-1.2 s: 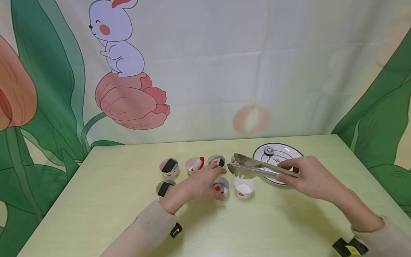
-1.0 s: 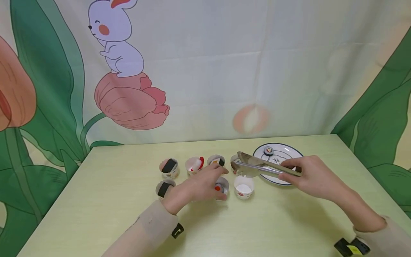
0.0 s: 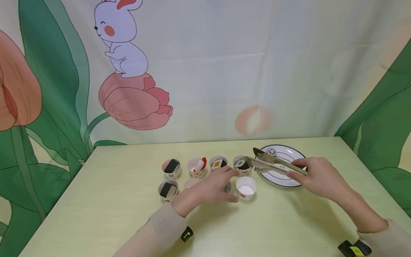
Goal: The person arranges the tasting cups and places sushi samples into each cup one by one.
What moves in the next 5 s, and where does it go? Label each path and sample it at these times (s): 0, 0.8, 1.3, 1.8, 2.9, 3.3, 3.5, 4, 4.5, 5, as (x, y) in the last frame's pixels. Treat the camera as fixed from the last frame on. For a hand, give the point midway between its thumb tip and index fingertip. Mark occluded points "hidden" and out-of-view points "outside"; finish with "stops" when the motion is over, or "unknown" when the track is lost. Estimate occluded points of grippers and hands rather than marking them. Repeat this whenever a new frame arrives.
metal serving tongs: (278, 163) (282, 161) (286, 159) (289, 157) (291, 157) (290, 157) (289, 157) (290, 157) (291, 158) (292, 160)
right hand: (274, 165) (277, 162) (282, 161) (285, 159) (287, 160) (286, 161) (285, 161) (286, 162) stops

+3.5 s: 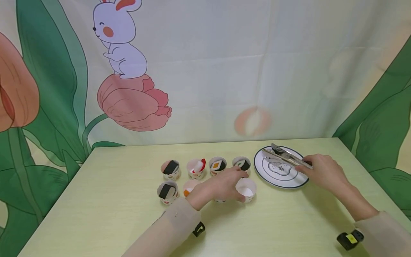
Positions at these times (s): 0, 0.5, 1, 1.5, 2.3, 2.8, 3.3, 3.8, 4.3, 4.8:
metal serving tongs: (288, 158) (289, 158) (290, 159) (291, 161) (290, 164) (290, 168) (292, 171) (291, 175) (289, 178) (287, 181)
small round sushi roll with multicolored center: hidden hidden (270, 156) (268, 159) (266, 163) (265, 166) (263, 168) (261, 172) (256, 176) (252, 181)
right hand: (284, 162) (285, 163) (286, 164) (286, 165) (285, 168) (286, 172) (287, 174) (288, 176) (285, 178) (283, 181)

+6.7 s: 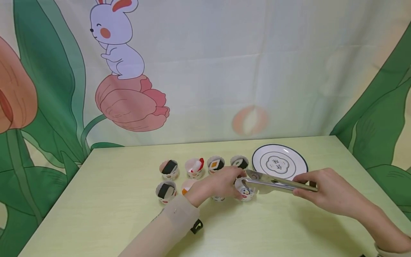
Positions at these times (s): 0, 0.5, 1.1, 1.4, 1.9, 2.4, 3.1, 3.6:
metal serving tongs: (281, 183) (282, 179) (286, 173) (289, 169) (298, 166) (311, 163) (329, 165) (333, 166)
left hand: (236, 180) (235, 180) (231, 177) (230, 176) (225, 176) (219, 175) (207, 177) (204, 177)
right hand: (278, 183) (278, 179) (282, 174) (285, 170) (293, 169) (302, 166) (320, 167) (325, 167)

